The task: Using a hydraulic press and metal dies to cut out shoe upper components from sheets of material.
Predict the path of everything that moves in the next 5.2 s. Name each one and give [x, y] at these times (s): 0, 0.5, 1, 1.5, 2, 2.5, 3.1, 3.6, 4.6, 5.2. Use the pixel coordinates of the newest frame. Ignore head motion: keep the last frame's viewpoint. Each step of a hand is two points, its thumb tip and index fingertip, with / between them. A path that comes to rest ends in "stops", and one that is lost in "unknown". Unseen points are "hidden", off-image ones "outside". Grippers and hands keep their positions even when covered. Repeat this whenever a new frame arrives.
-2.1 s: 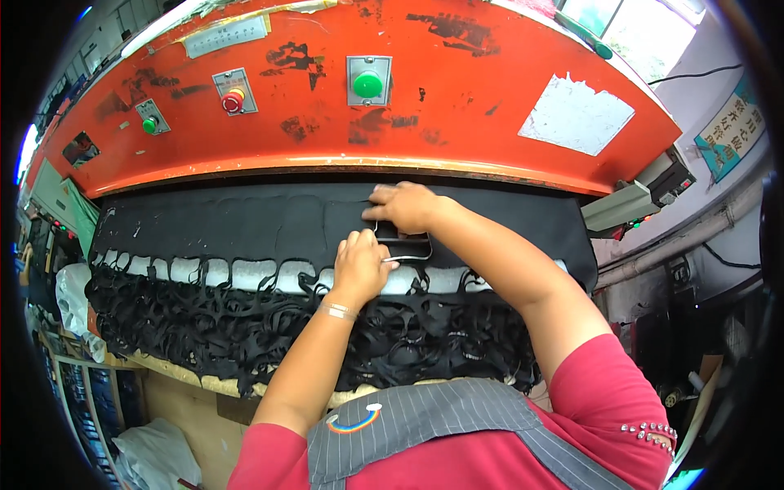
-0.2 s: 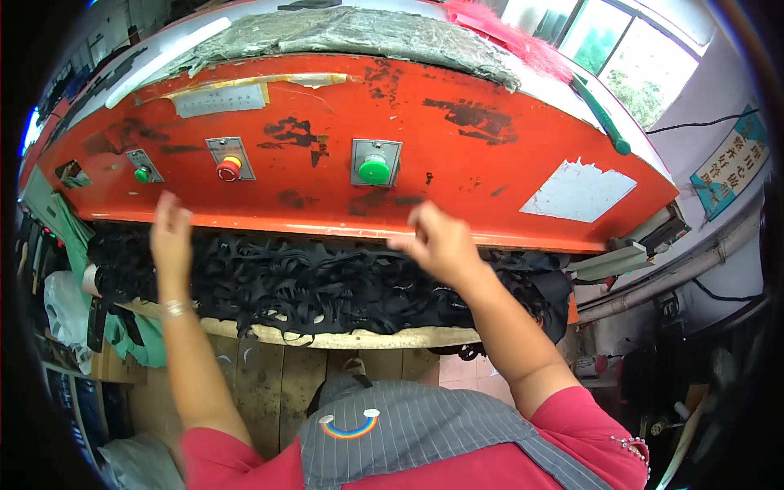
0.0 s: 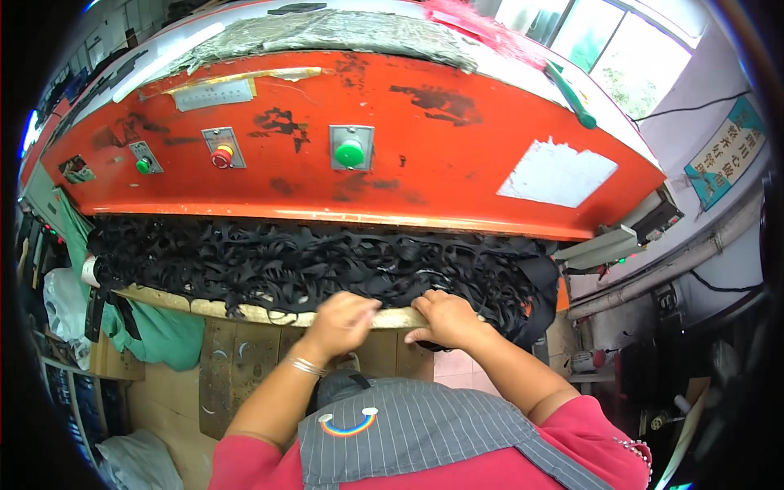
metal cutting die: hidden [428, 207] [429, 252] [420, 254] [452, 226] [462, 245] [473, 233] [473, 233] [473, 233] [456, 223]
sliding cutting board covered with black fabric: [325, 251] [342, 250] [342, 285] stops
left hand: [369, 312]/[375, 306] [413, 299]/[396, 306] [380, 253]/[357, 246] [426, 275]/[419, 273] [437, 277]/[430, 254] [441, 286]/[439, 265] [293, 185]/[266, 170] [130, 200]/[123, 182] [459, 278]/[446, 278] [475, 232]/[449, 204]
right hand: [409, 336]/[421, 311] [428, 327]/[429, 307] [424, 238]/[397, 229] [420, 252]/[395, 242] [464, 221]/[464, 219] [464, 279]/[473, 254] [459, 251]/[475, 211] [342, 235]/[369, 217] [468, 283]/[462, 269] [467, 205]/[467, 202]

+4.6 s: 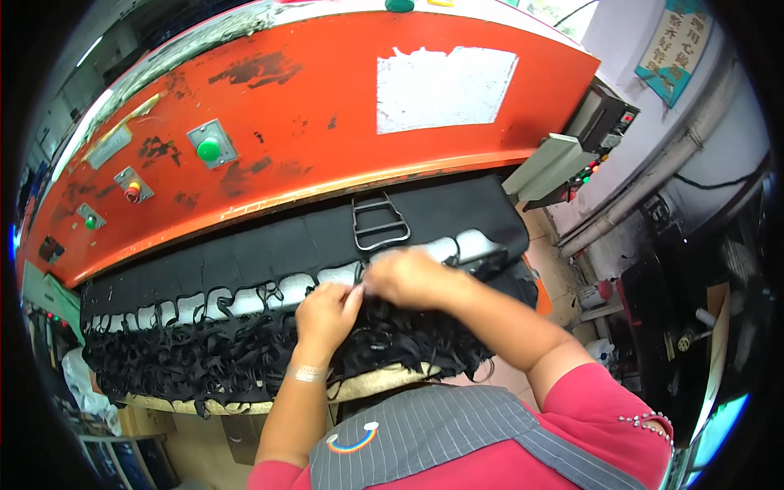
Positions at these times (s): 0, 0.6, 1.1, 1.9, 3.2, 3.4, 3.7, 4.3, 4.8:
metal cutting die: [380, 220] [367, 218] [418, 220] hidden [404, 180] [413, 220] [413, 220] [417, 222] [410, 207]
sliding cutting board covered with black fabric: [300, 292] [300, 292] [300, 292] [300, 292] [313, 259] [329, 271] stops
left hand: [359, 292]/[350, 294] [376, 230]/[342, 207] [391, 264]/[378, 241] [122, 238]/[100, 260] [360, 274]/[336, 286] [423, 251]/[418, 239] [420, 246]/[417, 244] [426, 248]/[421, 245] [429, 244]/[425, 242]
right hand: [376, 293]/[368, 278] [370, 197]/[372, 192] [428, 261]/[431, 219] [268, 261]/[268, 211] [398, 223]/[385, 208] [399, 217]/[381, 223] [411, 222]/[381, 218] [398, 220]/[387, 211] [416, 242]/[415, 231]

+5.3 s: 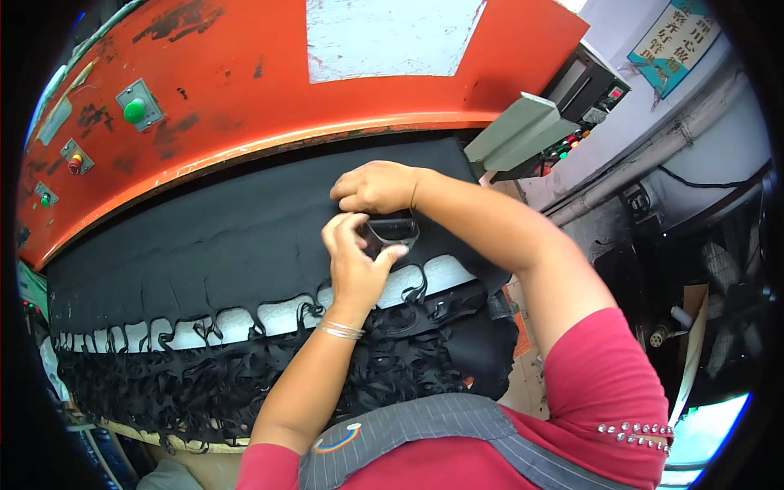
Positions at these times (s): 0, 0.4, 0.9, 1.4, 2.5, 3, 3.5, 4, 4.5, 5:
metal cutting die: [390, 228] [430, 212] [433, 211] hidden hidden [429, 202] [417, 207] [453, 194] [403, 346] [415, 347]
sliding cutting board covered with black fabric: [282, 294] [282, 294] [282, 294] [282, 294] [283, 302] [298, 302] [284, 298] stops
left hand: [398, 247]/[364, 218] [416, 276]/[406, 244] [411, 275]/[401, 241] [71, 329]/[61, 331] [277, 391]/[264, 391] [304, 405]/[289, 411] [304, 402]/[298, 412] [288, 385]/[283, 394] [427, 217]/[413, 190] [422, 214]/[401, 186]
right hand: [361, 213]/[348, 207] [443, 213]/[447, 187] [440, 255]/[447, 221] [246, 387]/[231, 349] [314, 394]/[304, 374] [406, 264]/[413, 219] [402, 265]/[400, 225] [440, 240]/[446, 222] [432, 390]/[418, 373] [440, 218]/[447, 209]

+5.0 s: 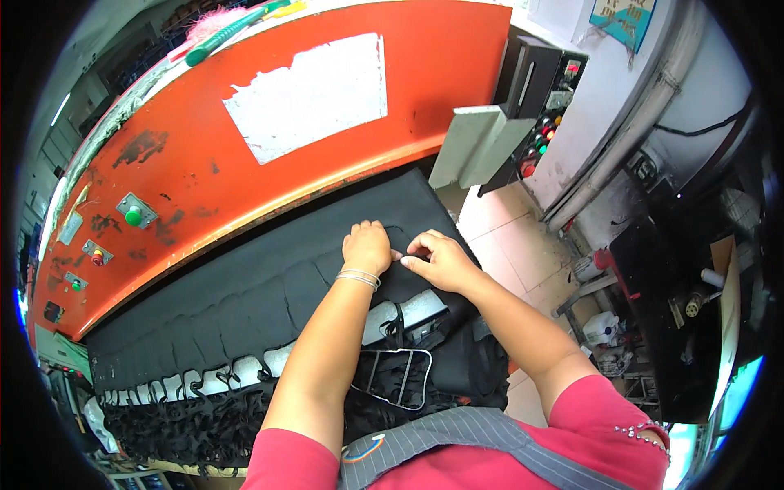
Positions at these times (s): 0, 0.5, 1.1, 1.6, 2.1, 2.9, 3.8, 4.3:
stack of black cut fabric pieces: [399, 251] [394, 242] [387, 242] [260, 298] [298, 284] [291, 343] [319, 296] [222, 331]
left hand: [397, 258]/[375, 235] [387, 255]/[376, 240] [390, 259]/[376, 243] [255, 305]/[255, 289] [291, 284]/[296, 288] [280, 356]/[289, 353] [317, 313]/[313, 300] [221, 346]/[188, 307]
right hand: [406, 261]/[413, 251] [389, 249]/[393, 241] [394, 234]/[398, 234] [354, 243]/[377, 239] [332, 235]/[355, 251] [299, 277]/[321, 262] [316, 262]/[307, 267] [292, 260]/[309, 242]

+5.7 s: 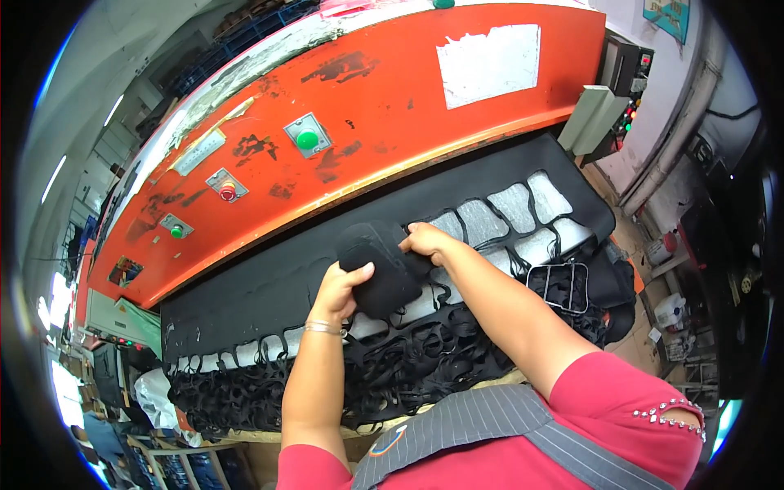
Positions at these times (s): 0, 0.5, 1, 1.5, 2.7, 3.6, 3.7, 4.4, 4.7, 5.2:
stack of black cut fabric pieces: [381, 267] [479, 371] [309, 307] [311, 285] [319, 284] [228, 324] [237, 315] [247, 345] [208, 355] [256, 306]
left hand: [379, 273]/[381, 255] [442, 377]/[470, 366] [299, 304]/[311, 300] [323, 310]/[320, 310] [311, 278]/[309, 260] [233, 335]/[214, 301] [233, 324]/[226, 303] [239, 346]/[242, 342] [209, 367]/[201, 329] [241, 311]/[242, 287]
right hand: [395, 247]/[397, 242] [407, 230]/[408, 236] [356, 244]/[382, 252] [366, 248]/[380, 252] [329, 264]/[321, 256] [298, 266]/[320, 260] [297, 275]/[313, 282] [296, 282]/[316, 274] [262, 286]/[285, 273] [268, 299]/[266, 284]

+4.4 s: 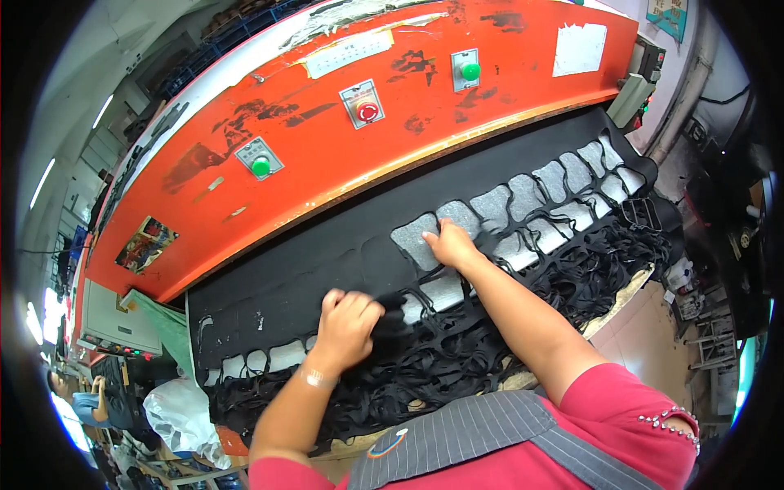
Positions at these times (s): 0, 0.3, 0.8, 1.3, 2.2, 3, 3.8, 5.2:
stack of black cut fabric pieces: [383, 318] [337, 344] [378, 267] [393, 269] [398, 258] [396, 268] [372, 371] [377, 383]
left hand: [366, 325]/[378, 315] [347, 362]/[313, 308] [377, 269]/[366, 240] [393, 269]/[376, 244] [400, 271]/[384, 252] [407, 280]/[388, 265] [366, 392]/[365, 385] [349, 362]/[370, 349]
right hand: [420, 234]/[435, 225] [375, 243]/[398, 227] [388, 258]/[374, 244] [398, 257]/[379, 240] [385, 222]/[387, 236] [377, 243]/[402, 231] [381, 249]/[400, 232] [394, 373]/[393, 354]

